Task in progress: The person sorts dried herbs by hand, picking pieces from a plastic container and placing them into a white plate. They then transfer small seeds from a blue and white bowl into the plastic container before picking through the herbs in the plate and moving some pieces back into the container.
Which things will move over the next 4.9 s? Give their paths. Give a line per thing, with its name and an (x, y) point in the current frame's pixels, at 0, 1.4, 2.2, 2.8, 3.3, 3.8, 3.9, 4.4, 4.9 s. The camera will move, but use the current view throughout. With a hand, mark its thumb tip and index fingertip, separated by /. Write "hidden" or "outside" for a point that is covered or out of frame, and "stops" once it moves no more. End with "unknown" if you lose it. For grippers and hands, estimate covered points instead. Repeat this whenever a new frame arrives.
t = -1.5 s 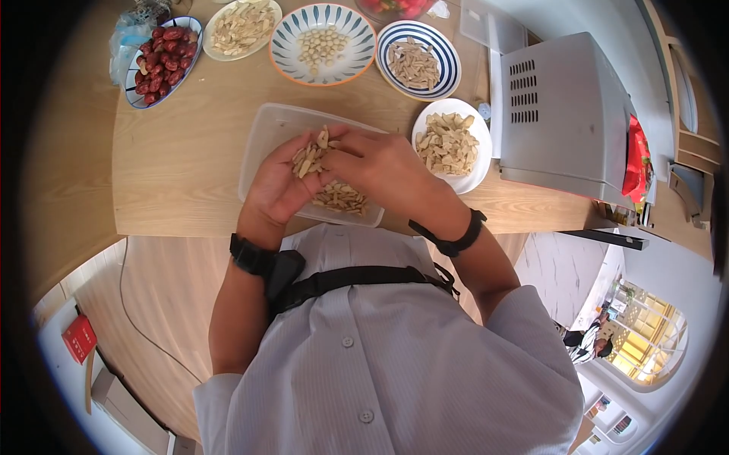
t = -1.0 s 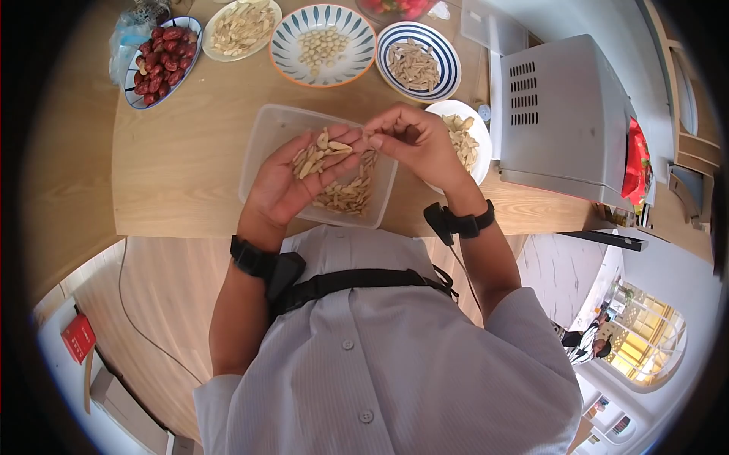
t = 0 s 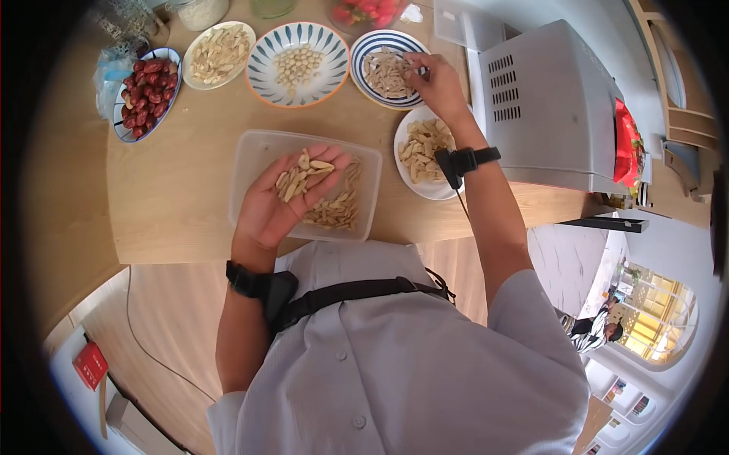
left hand: (287, 153)/(325, 145) (263, 145)/(318, 149) (266, 146)/(314, 155) (271, 150)/(313, 157) (281, 148)/(329, 156) (286, 146)/(334, 148) (287, 147)/(334, 148) (282, 151)/(325, 153) (288, 150)/(331, 151)
right hand: (414, 71)/(408, 59) (317, 176)/(312, 162) (327, 185)/(310, 170) (321, 185)/(303, 169) (345, 166)/(338, 159) (446, 150)/(450, 145) (447, 147)/(450, 141) (343, 178)/(339, 165) (450, 134)/(451, 132)

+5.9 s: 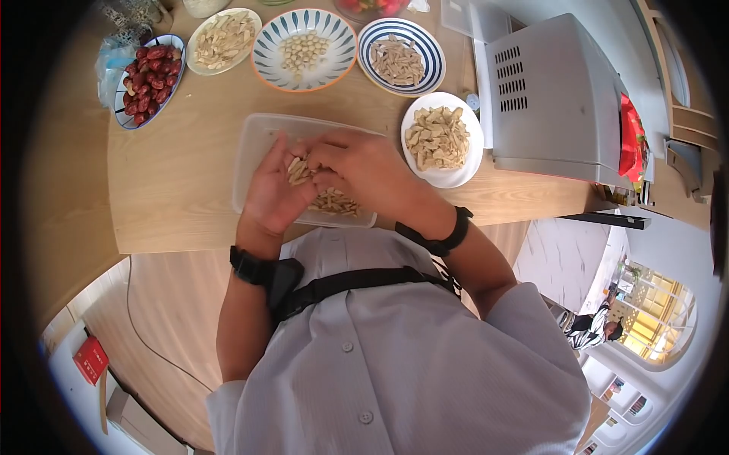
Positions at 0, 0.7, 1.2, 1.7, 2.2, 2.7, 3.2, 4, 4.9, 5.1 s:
handful of dried herb slices: (300, 172) (294, 171) (293, 173) hidden hidden hidden hidden (311, 160) (322, 149) (319, 148)
left hand: (278, 132)/(312, 145) (275, 134)/(317, 137) (278, 131)/(321, 136) (272, 125)/(340, 134) (271, 124)/(343, 133) (271, 130)/(330, 136) (270, 130)/(322, 136) (298, 140)/(332, 139) (311, 143)/(326, 142) (308, 140)/(319, 142)
right hand: (323, 180)/(321, 167) (321, 175)/(305, 162) (318, 180)/(313, 168) (316, 191)/(302, 186) (309, 194)/(289, 189) (312, 191)/(301, 184) (311, 184)/(298, 181) (324, 143)/(314, 138) stops

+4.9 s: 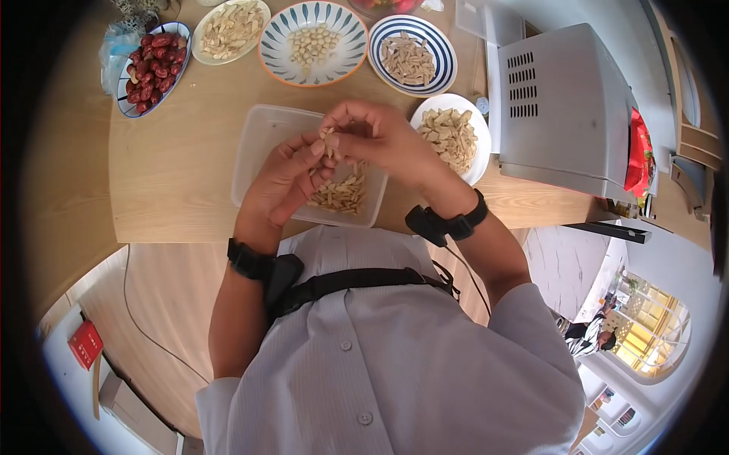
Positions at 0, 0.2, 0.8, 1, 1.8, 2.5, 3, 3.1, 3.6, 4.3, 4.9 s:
handful of dried herb slices: (327, 148) (324, 146) (327, 147) (327, 148) (328, 160) (316, 145) (318, 143) (316, 151) (317, 158) (308, 162) (303, 163)
left hand: (316, 141)/(331, 140) (313, 138)/(324, 140) (313, 137)/(322, 140) (313, 139)/(324, 141) (317, 142)/(326, 147) (307, 137)/(309, 145) (305, 137)/(311, 140) (306, 138)/(314, 140) (316, 141)/(320, 144) (298, 132)/(320, 133) (283, 128)/(325, 137)
right hand: (332, 140)/(326, 136) (328, 139)/(324, 135) (335, 138)/(326, 130) (331, 143)/(325, 135) (337, 163)/(333, 151) (382, 83)/(380, 75) (332, 150)/(331, 141) (324, 147)/(323, 138) (459, 137)/(460, 126) (333, 163)/(326, 145) (351, 160)/(336, 144)

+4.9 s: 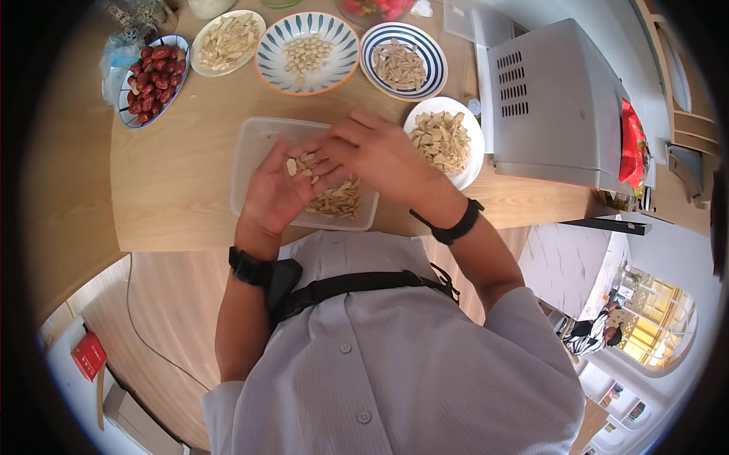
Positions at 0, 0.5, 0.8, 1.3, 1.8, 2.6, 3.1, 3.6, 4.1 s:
left hand: (281, 134)/(321, 143) (266, 133)/(314, 136) (265, 134)/(316, 136) (267, 132)/(317, 142) (270, 131)/(323, 143) (267, 131)/(320, 143) (265, 130)/(324, 140) (274, 124)/(334, 127) (269, 127)/(331, 133)
right hand: (347, 164)/(331, 149) (314, 168)/(302, 154) (313, 173)/(303, 161) (312, 169)/(301, 158) (326, 166)/(321, 156) (321, 171)/(304, 159) (331, 150)/(326, 139) (454, 135)/(454, 127) (320, 185)/(306, 173)

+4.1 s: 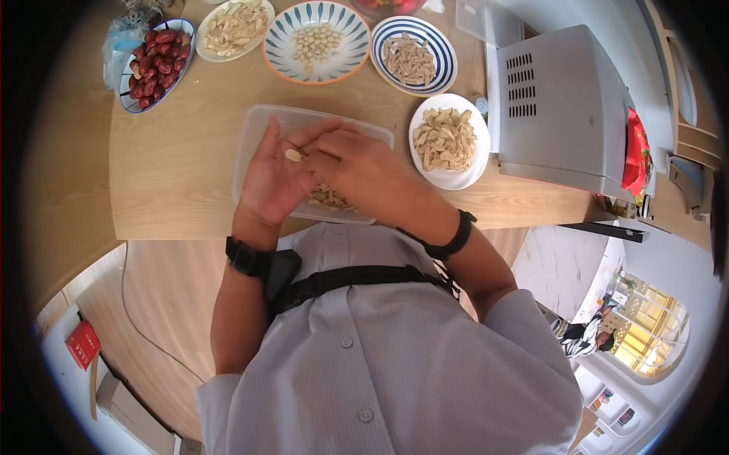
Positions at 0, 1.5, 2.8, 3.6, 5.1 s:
left hand: (276, 115)/(339, 124) (285, 115)/(343, 122) (260, 118)/(326, 121) (273, 119)/(333, 131) (224, 122)/(268, 96)
right hand: (327, 177)/(312, 164) (415, 127)/(417, 120) (319, 164)/(311, 154) (315, 165)/(313, 156) (359, 190)/(350, 166)

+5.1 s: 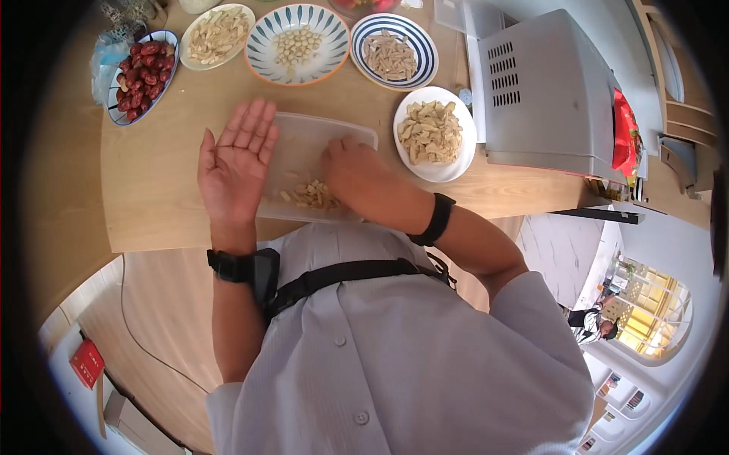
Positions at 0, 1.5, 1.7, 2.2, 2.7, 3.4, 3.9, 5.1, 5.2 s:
clear plastic container: (303, 166) (239, 92) (244, 95) (227, 171) (243, 121) (284, 74) (333, 59) (304, 189) (304, 189)
pile of dried herb slices: (317, 196) (267, 115) (270, 124) (246, 137) (267, 137) (286, 130) (324, 126) (342, 204) (342, 204)
small handful of dried herb slices: hidden hidden hidden hidden hidden (280, 158) (295, 166) hidden hidden
left hand: (209, 127)/(251, 100) (238, 138)/(280, 123) (247, 140)/(276, 125) (264, 156)/(275, 139) (284, 165)/(284, 138) (297, 160)/(285, 131) (289, 145)/(304, 138) (169, 182)/(181, 208) (169, 180)/(178, 206)
right hand: (347, 188)/(336, 164) (350, 129)/(329, 72) (338, 138)/(326, 71) (317, 158)/(298, 100) (326, 154)/(332, 93) (343, 136)/(371, 84) (391, 93)/(399, 73) (344, 118)/(340, 110) (334, 126)/(329, 120)

